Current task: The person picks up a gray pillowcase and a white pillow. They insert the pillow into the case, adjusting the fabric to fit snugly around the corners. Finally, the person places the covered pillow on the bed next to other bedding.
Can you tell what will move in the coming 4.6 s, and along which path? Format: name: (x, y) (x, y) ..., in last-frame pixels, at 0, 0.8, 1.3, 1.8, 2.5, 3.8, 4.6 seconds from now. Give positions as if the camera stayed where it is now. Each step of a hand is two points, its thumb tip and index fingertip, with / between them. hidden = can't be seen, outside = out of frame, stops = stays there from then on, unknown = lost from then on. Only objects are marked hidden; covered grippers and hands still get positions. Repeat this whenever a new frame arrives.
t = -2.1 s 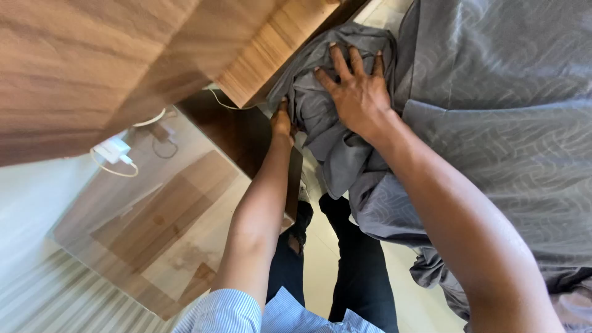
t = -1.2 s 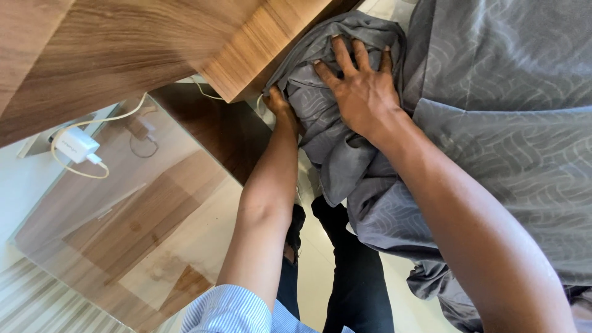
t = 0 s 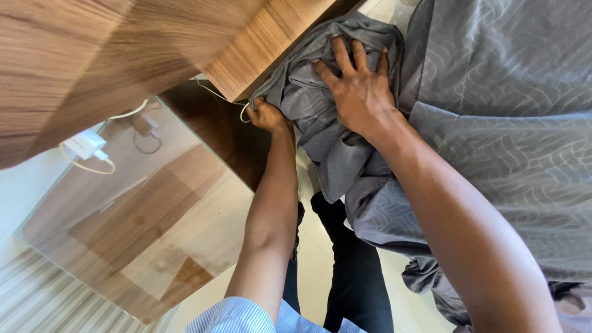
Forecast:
gray pillowcase: (324, 100) (293, 107) (242, 196) (182, 302) outside outside outside
left hand: (254, 97)/(255, 95) (219, 138)/(218, 139) (159, 239)/(157, 233) (118, 325)/(105, 321) outside outside outside
right hand: (348, 96)/(315, 61) (339, 96)/(323, 79) (316, 189)/(300, 187) (245, 328)/outside outside outside outside

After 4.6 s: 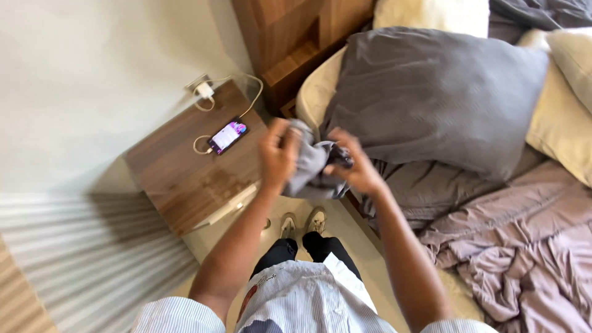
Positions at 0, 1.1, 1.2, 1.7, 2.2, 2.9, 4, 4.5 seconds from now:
gray pillowcase: (313, 166) (369, 165) (361, 167) (372, 169) (363, 163) (346, 150) (334, 160) (336, 182)
left hand: (297, 129)/(300, 132) (352, 168)/(340, 135) (338, 153)/(341, 134) (370, 150)/(367, 138) (357, 148)/(358, 136) (290, 139)/(294, 131) (265, 125)/(271, 120) (275, 139)/(277, 131)
right hand: (328, 167)/(330, 138) (401, 149)/(404, 155) (387, 157)/(390, 158) (403, 154)/(396, 149) (386, 155)/(381, 155) (395, 135)/(393, 146) (401, 157)/(397, 162) (400, 199)/(400, 194)

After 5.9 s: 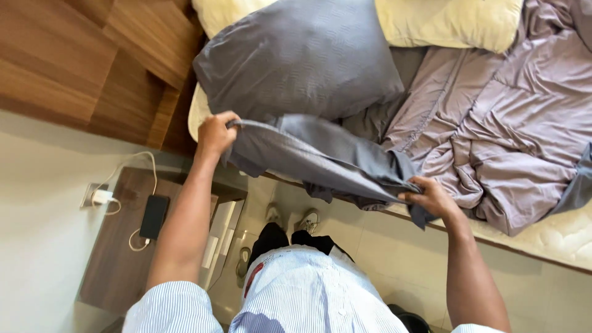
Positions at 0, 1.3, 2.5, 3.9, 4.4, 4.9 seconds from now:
gray pillowcase: (319, 157) (372, 146) (430, 132) (388, 105) (456, 51) (539, 70)
left hand: (236, 124)/(239, 120) (303, 78)/(303, 73) (399, 197)/(411, 178) (348, 56)/(344, 61) outside (384, 46)/(391, 45)
right hand: (406, 198)/(408, 189) (463, 204)/(461, 190) (403, 194)/(398, 184) (466, 163)/(462, 152) (567, 126)/(565, 109) (581, 159)/(578, 148)

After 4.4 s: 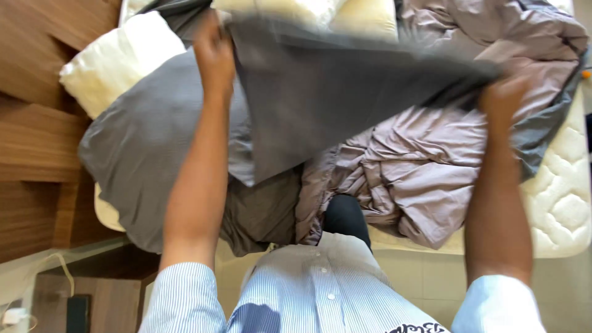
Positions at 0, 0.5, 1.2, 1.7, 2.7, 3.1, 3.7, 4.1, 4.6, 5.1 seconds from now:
gray pillowcase: (333, 83) (409, 83) (397, 116) (400, 122) (399, 123) (399, 114) (386, 133) (383, 137) (501, 85) (386, 134)
left hand: (223, 31)/(221, 29) (274, 90)/(280, 88) (303, 183)/(301, 175) (333, 204)/(338, 186) (333, 191)/(341, 183) (331, 191)/(334, 179) (313, 180)/(317, 178) (288, 174)/(294, 165) (356, 27)/outside (291, 170)/(302, 168)
right hand: (454, 122)/(449, 107) (470, 152)/(465, 142) (369, 218)/(355, 213) (391, 231)/(381, 227) (374, 219)/(385, 184) (374, 191)/(368, 179) (385, 210)/(379, 194) (424, 208)/(422, 201) outside (410, 230)/(400, 217)

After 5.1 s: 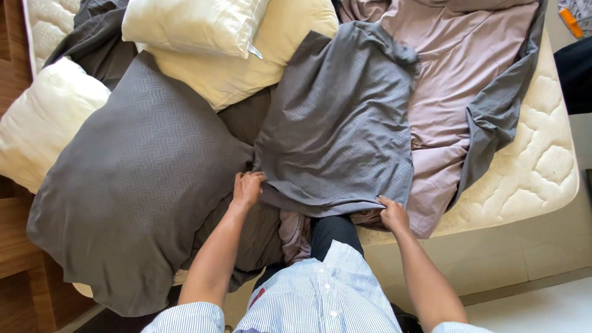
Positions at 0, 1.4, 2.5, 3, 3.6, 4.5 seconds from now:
gray pillowcase: (338, 125) (341, 165) stops
white pillow: (194, 23) (95, 70) (236, 105) (250, 140) (258, 196) (397, 185)
left hand: (255, 184)/(265, 177) (219, 244)/(221, 238) (262, 189)/(262, 183) (289, 211)/(289, 208) (289, 263)/(282, 264) (349, 232)/(338, 219)
right hand: (388, 209)/(377, 198) (243, 100)/(244, 105) (315, 141)/(308, 148) (340, 151)/(342, 136) (322, 177)/(316, 157) (397, 206)/(419, 170)

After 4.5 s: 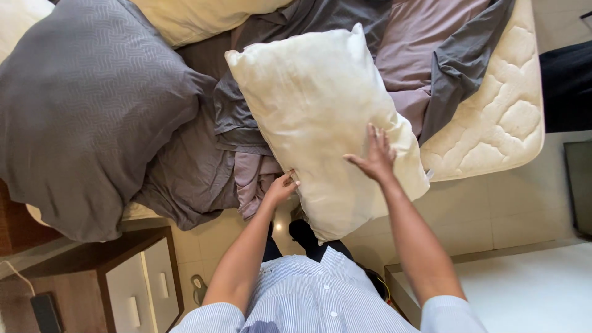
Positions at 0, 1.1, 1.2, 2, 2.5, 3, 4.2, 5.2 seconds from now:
gray pillowcase: (242, 106) (242, 106) (242, 106) (242, 106) (228, 53) (240, 51) (209, 10) (217, 2)
white pillow: (326, 125) (358, 111) (352, 110) (358, 115) (341, 156) (344, 157) (344, 152) (330, 142)
left hand: (300, 183)/(293, 171) (243, 168)/(241, 156) (238, 165)/(235, 155) (244, 152)/(242, 144) (239, 154)/(238, 148) (235, 157)/(230, 143) (248, 99)/(237, 93) (236, 102)/(225, 93)
right hand: (344, 158)/(372, 122) (371, 137)/(382, 121) (351, 139)/(360, 122) (331, 121)/(331, 101) (344, 191)/(328, 171) (298, 157)/(295, 119) (320, 155)/(311, 141) (293, 75)/(283, 66)

